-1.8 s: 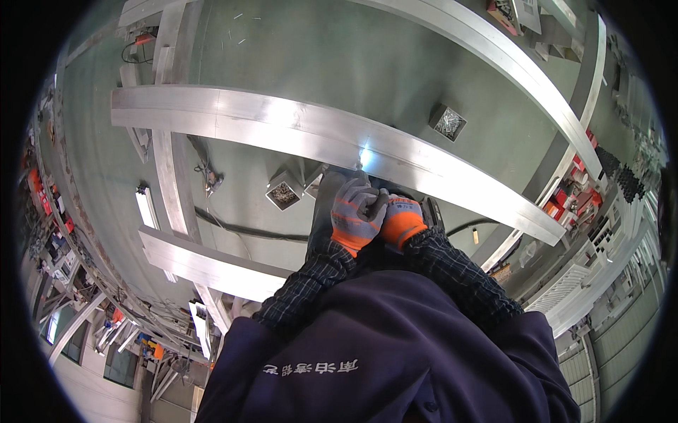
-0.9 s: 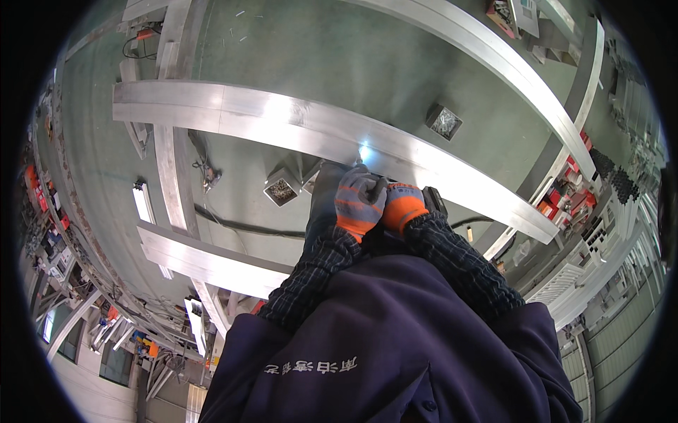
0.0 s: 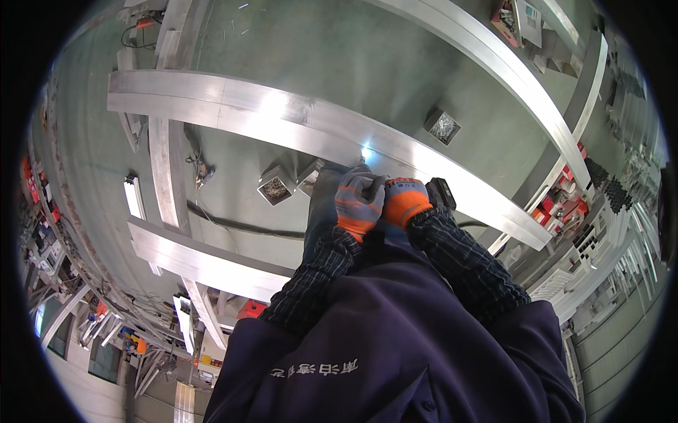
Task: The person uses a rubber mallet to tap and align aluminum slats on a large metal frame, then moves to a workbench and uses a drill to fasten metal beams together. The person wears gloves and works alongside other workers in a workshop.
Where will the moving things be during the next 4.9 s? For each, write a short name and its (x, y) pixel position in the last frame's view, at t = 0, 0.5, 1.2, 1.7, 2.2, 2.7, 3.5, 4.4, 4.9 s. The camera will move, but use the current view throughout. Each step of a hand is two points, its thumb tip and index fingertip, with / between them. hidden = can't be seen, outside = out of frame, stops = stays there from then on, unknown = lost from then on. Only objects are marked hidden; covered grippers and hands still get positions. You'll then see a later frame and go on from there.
black cordless drill: (379, 188) (392, 188) (389, 188) (388, 186) (384, 190) (388, 194) (388, 196) (389, 189) (389, 201)
left hand: (380, 182)/(375, 183) (395, 179)/(389, 181) (390, 181)/(384, 182) (390, 179)/(383, 180) (388, 185)/(382, 186) (389, 184)/(386, 184) (389, 189)/(384, 189) (389, 182)/(383, 183) (392, 193)/(387, 194)
right hand: (382, 201)/(385, 191) (389, 200)/(396, 195) (389, 200)/(394, 193) (392, 199)/(397, 191) (387, 206)/(390, 184) (379, 209)/(386, 201) (381, 211)/(385, 193) (379, 205)/(387, 198) (387, 220)/(394, 189)

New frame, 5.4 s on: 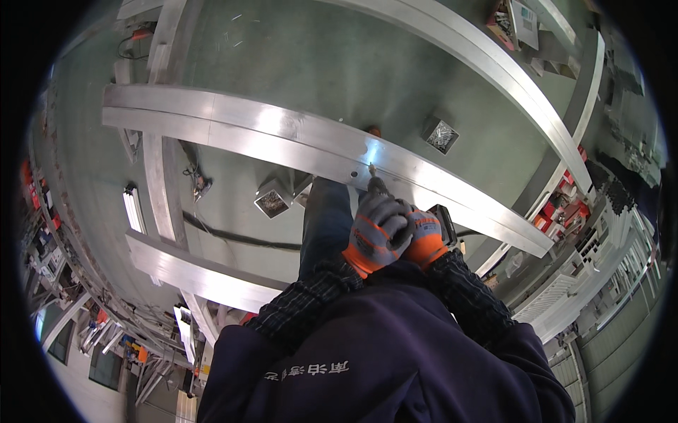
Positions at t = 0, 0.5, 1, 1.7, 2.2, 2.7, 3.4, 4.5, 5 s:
black cordless drill: (398, 221) (394, 209) (393, 211) (384, 203) (382, 192) (380, 192) (386, 189) (395, 185) (391, 186)
left hand: (408, 226)/(404, 219) (403, 210)/(398, 199) (400, 209)/(396, 198) (393, 197)/(387, 190) (386, 186)/(381, 179) (383, 181)/(379, 177) (391, 178)/(387, 177) (400, 173)/(392, 172) (395, 177)/(388, 173)
right hand: (391, 231)/(398, 211) (385, 218)/(390, 193) (384, 219)/(390, 196) (380, 217)/(387, 195) (385, 213)/(388, 186) (382, 208)/(387, 186) (392, 202)/(393, 183) (398, 201)/(400, 180) (394, 202)/(398, 177)

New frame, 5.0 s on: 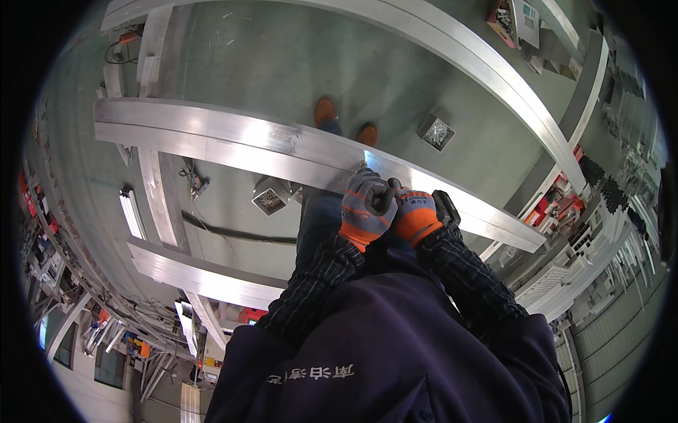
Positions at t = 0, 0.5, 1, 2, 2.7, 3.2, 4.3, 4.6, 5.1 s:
right hand: (389, 212)/(393, 187) (384, 216)/(391, 196) (383, 218)/(389, 206) (389, 218)/(393, 194) (390, 218)/(396, 198) (389, 217)/(396, 189) (387, 226)/(389, 199) (385, 219)/(389, 201) (388, 224)/(393, 193)

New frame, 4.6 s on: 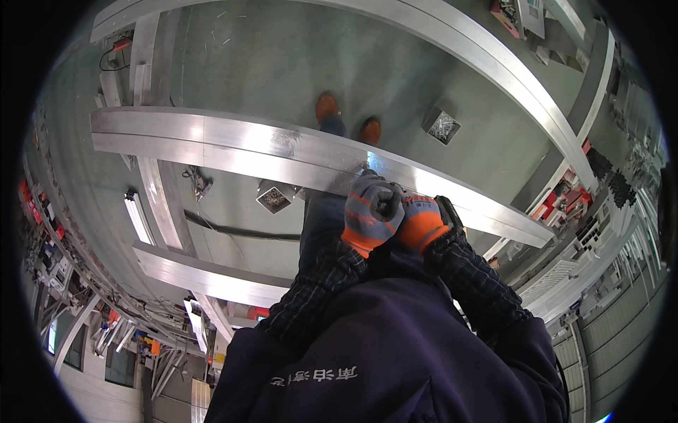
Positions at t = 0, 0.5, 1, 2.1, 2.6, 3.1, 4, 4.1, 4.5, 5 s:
black cordless drill: (391, 204) (392, 206) (405, 212) (398, 252) (290, 245) (250, 226) (225, 201) (226, 199) (228, 202) (212, 197)
left hand: (398, 198)/(391, 195) (397, 195)/(391, 193) (410, 231)/(409, 217) (358, 212)/(365, 190) (237, 181)/(248, 172) (194, 202)/(197, 190) (220, 210)/(200, 184) (222, 210)/(202, 183) (224, 209)/(207, 184) (195, 194)/(193, 184)
right hand: (389, 220)/(393, 201) (393, 225)/(397, 193) (401, 235)/(409, 207) (391, 266)/(394, 240) (287, 258)/(289, 236) (249, 243)/(246, 215) (240, 223)/(247, 192) (240, 223)/(247, 192) (243, 223)/(250, 194) (225, 210)/(238, 190)

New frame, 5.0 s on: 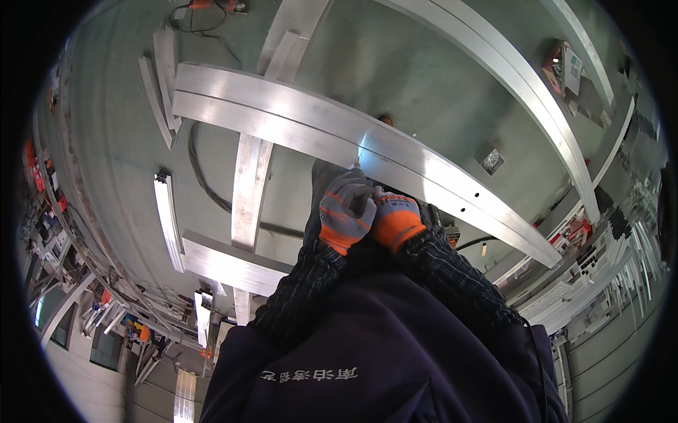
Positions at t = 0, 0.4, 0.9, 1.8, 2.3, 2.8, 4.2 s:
black cordless drill: (368, 203) (368, 202) (375, 200) (374, 188) (387, 196) (385, 187) (385, 198)
left hand: (368, 199)/(370, 189) (372, 199)/(371, 193) (377, 196)/(376, 189) (373, 185)/(369, 177) (384, 193)/(383, 186) (383, 186)/(382, 179) (382, 194)/(383, 188)
right hand: (368, 216)/(377, 198) (370, 215)/(379, 195) (379, 220)/(384, 195) (383, 206)/(387, 189) (393, 210)/(397, 194) (385, 204)/(396, 188) (383, 213)/(389, 200)

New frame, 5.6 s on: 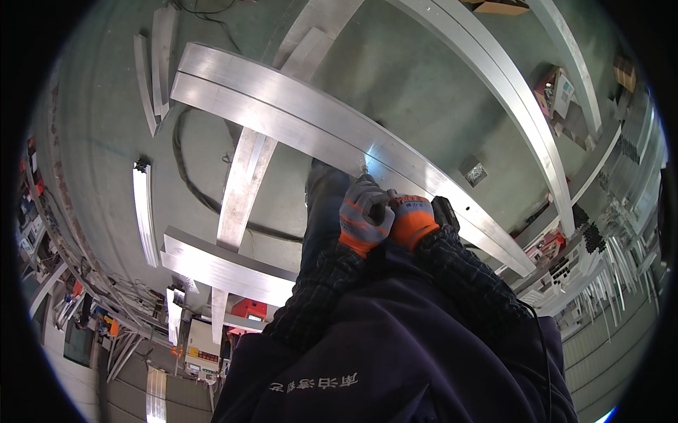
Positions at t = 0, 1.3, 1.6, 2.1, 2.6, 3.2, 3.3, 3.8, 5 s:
black cordless drill: (382, 209) (384, 215) (404, 224) (407, 209) (405, 206) (391, 199) (392, 199) (395, 192) (397, 177)
left hand: (384, 206)/(384, 199) (388, 213)/(388, 203) (411, 224)/(415, 213) (417, 212)/(416, 201) (416, 208)/(415, 198) (401, 194)/(400, 188) (399, 192)/(399, 186) (403, 186)/(401, 180) (402, 176)/(399, 169)
right hand: (383, 217)/(390, 201) (385, 228)/(392, 199) (395, 235)/(400, 219) (390, 223)/(399, 201) (389, 222)/(396, 202) (383, 215)/(393, 196) (384, 213)/(393, 196) (390, 209)/(398, 189) (397, 197)/(404, 183)

